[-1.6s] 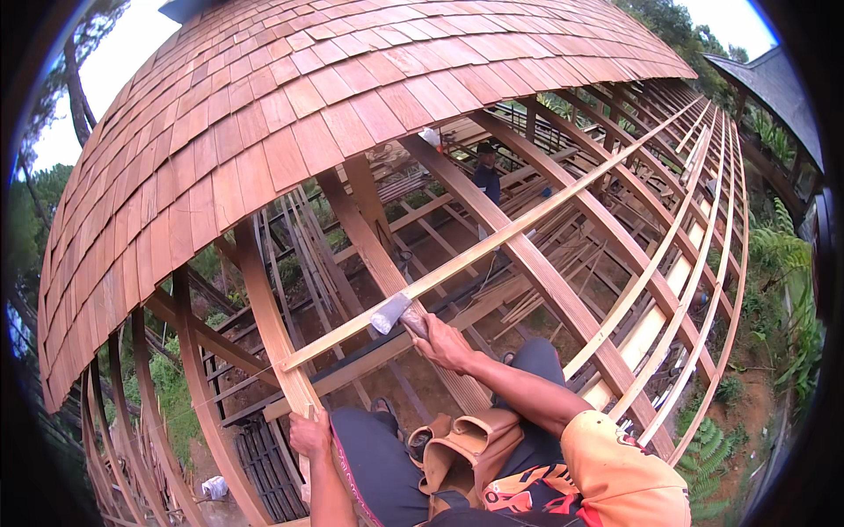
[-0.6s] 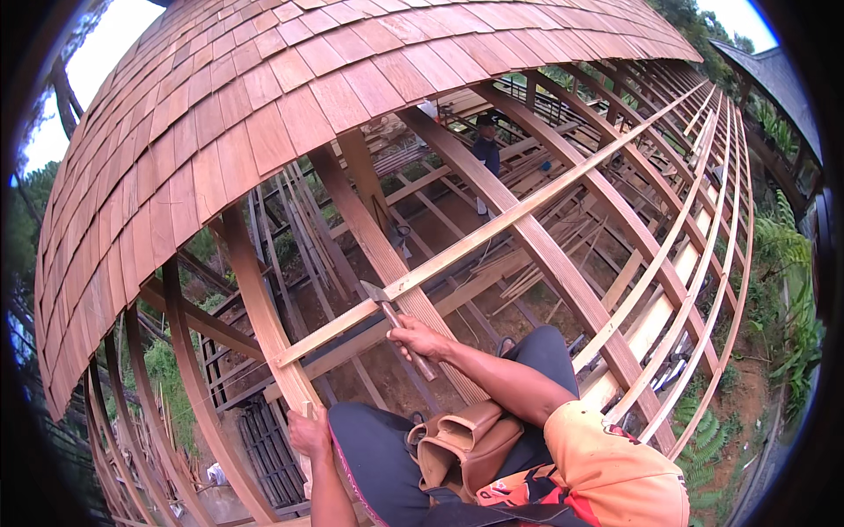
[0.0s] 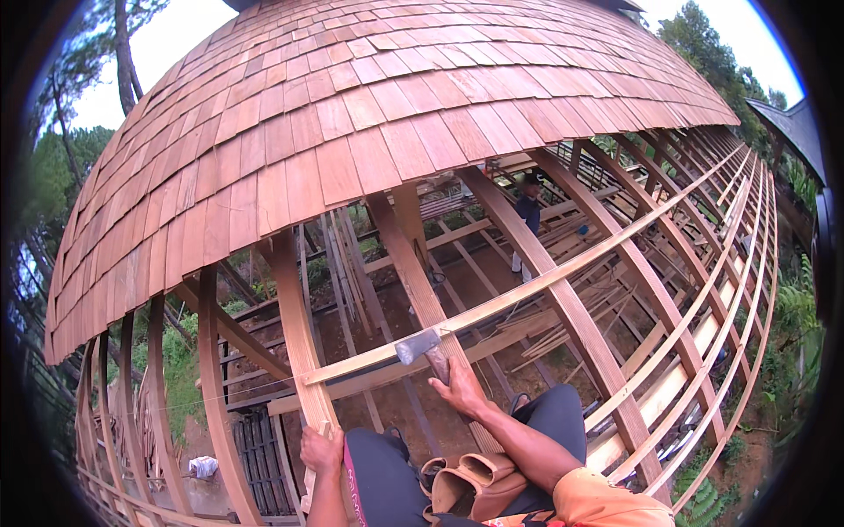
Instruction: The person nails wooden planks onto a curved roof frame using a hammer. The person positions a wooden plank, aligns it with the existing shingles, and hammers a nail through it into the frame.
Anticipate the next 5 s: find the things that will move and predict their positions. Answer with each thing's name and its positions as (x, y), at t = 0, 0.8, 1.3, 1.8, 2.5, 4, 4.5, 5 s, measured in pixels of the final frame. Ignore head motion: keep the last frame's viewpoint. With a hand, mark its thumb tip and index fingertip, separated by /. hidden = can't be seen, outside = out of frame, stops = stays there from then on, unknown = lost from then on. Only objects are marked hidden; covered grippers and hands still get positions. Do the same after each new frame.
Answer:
hatchet-style hammer with wooden handle: (430, 353) (426, 379) (506, 357) (469, 362) (415, 361) (439, 328) (517, 277) (473, 377)
short wooden stick: (311, 478) (312, 469) (318, 465) (315, 468) (313, 469) (319, 433) stops
right hand: (431, 381)/(450, 365) (434, 401)/(439, 393) (497, 345)/(497, 353) (464, 350)/(463, 356) (402, 379)/(409, 375) (425, 357)/(445, 346) (527, 287)/(534, 252) (486, 377)/(484, 367)

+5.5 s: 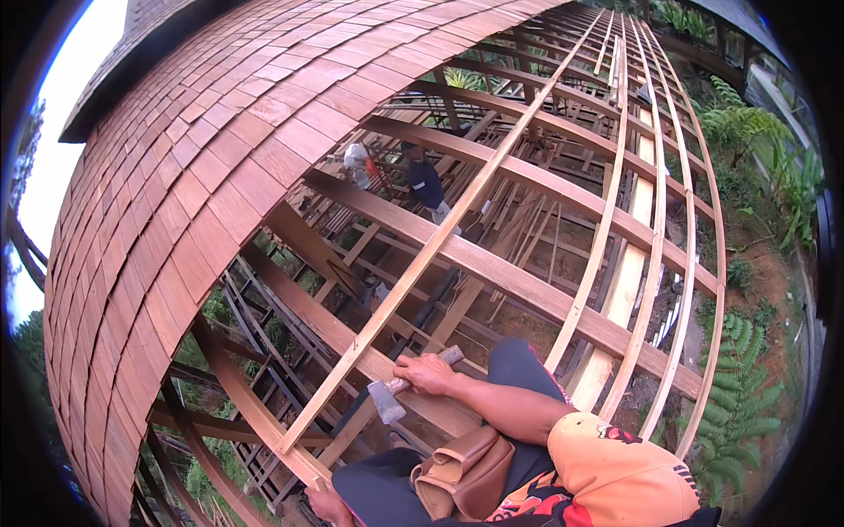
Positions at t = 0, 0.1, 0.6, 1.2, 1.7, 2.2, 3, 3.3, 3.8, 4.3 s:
hatchet-style hammer with wooden handle: (397, 389) (395, 389) (382, 393) (393, 390) (390, 394) (399, 383) (642, 164) (591, 270) (477, 361) (473, 356)
short wooden stick: hidden hidden hidden hidden (326, 494) (323, 491) outside outside (401, 524) outside
right hand: (411, 382)/(402, 376) (408, 384)/(401, 378) (399, 390)/(391, 381) (402, 383)/(396, 378) (402, 383)/(397, 380) (414, 382)/(404, 374) (633, 150)/(628, 158) (586, 247)/(583, 263) (469, 356)/(463, 373) (475, 346)/(463, 365)

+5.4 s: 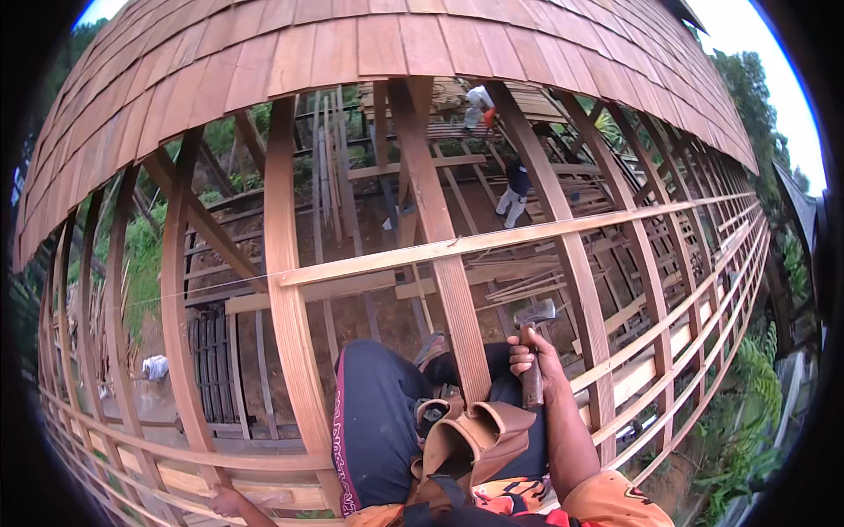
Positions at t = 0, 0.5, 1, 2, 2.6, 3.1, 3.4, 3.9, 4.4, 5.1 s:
hatchet-style hammer with wooden handle: (530, 336) (521, 286) (510, 215) (483, 285) (517, 310) (504, 301) (497, 292) (485, 270) stops
left hand: (213, 485)/(212, 502) (223, 360)/(190, 354) (371, 251)/(346, 220) (370, 250)/(348, 223) (388, 252)/(369, 241) (434, 251)/(426, 250) (431, 250)/(419, 251) (432, 246)/(422, 245) (436, 245)/(427, 242) (434, 250)/(416, 247)
right hand: (533, 330)/(515, 339) (515, 299)/(507, 294) (499, 226)/(499, 220) (461, 287)/(470, 283) (501, 311)/(503, 305) (492, 301)/(493, 296) (487, 301)/(493, 293) (473, 285)/(488, 267) stops

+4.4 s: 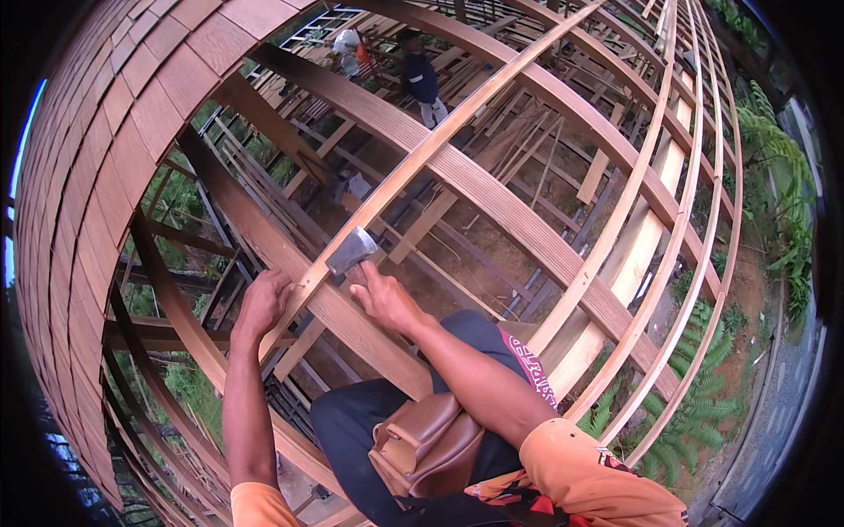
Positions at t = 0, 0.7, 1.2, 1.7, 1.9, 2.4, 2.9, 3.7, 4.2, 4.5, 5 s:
hatchet-style hammer with wooden handle: (357, 265) (362, 265) (364, 264) (381, 267) (390, 258) (409, 253) (405, 251) (297, 397) (308, 386) (362, 312) (356, 296)
left hand: (296, 287)/(290, 288) (304, 287)/(290, 295) (135, 253)/(126, 281) (362, 491)/(353, 491) (402, 500)/(400, 499) (463, 457)/(465, 445) (459, 471)/(459, 464) (258, 392)/(241, 388) (261, 389)/(240, 394) (256, 390)/(234, 397) (255, 387)/(242, 394)
right hand: (359, 288)/(366, 265) (362, 286)/(367, 264) (363, 288)/(369, 261) (378, 278)/(382, 264) (383, 272)/(388, 265) (398, 265)/(404, 260) (395, 267)/(401, 258) (307, 383)/(280, 377) (320, 390)/(301, 371) (357, 342)/(360, 314) (350, 325)/(356, 305)

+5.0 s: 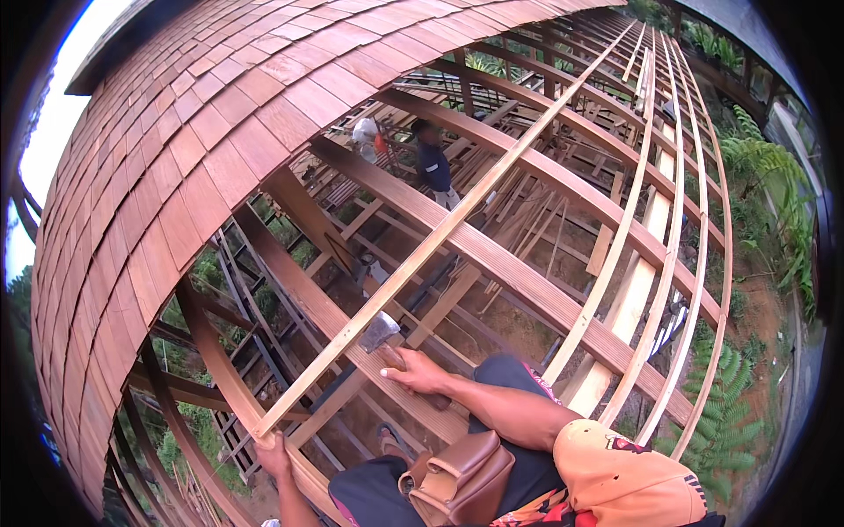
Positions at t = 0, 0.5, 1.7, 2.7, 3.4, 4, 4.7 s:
hatchet-style hammer with wooden handle: (388, 348) (378, 356) (378, 354) (379, 354) (379, 352) (385, 347) (357, 430)
right hand: (383, 371)/(387, 357) (384, 382)/(391, 360) (383, 379)/(392, 359) (386, 378)/(390, 367) (384, 373)/(391, 367) (387, 368)/(391, 365) (369, 422)/(344, 409)

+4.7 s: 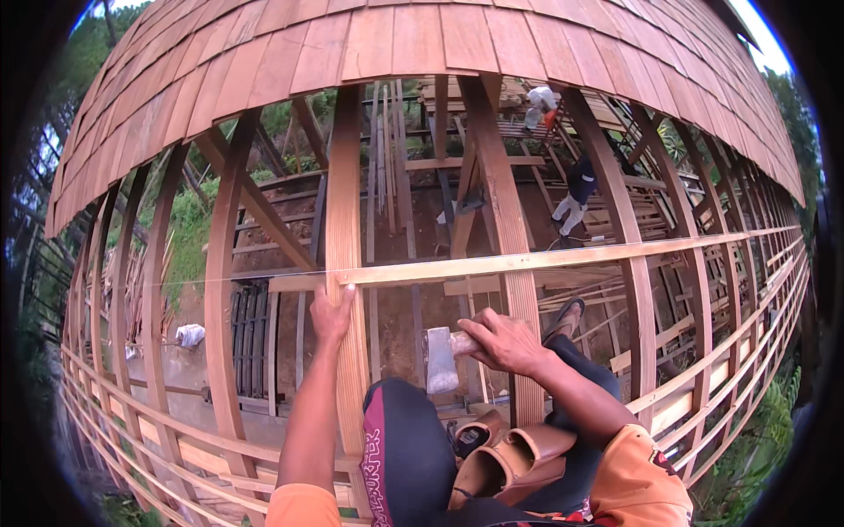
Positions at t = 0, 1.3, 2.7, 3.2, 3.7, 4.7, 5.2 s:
hatchet-style hammer with wooden handle: (454, 350) (384, 302) (444, 276) (433, 260) (442, 262) (507, 369) (504, 370)
left hand: (347, 285)/(330, 284) (350, 277)/(348, 301) (359, 280)/(352, 293) (345, 275)/(352, 289) (348, 281)/(355, 283) (339, 281)/(343, 283) (337, 279)/(336, 279)
right hand: (470, 351)/(462, 323) (396, 303)/(399, 272) (386, 302)/(392, 279) (380, 296)/(389, 261) (383, 303)/(394, 269) (471, 385)/(408, 303) (448, 379)/(396, 309)

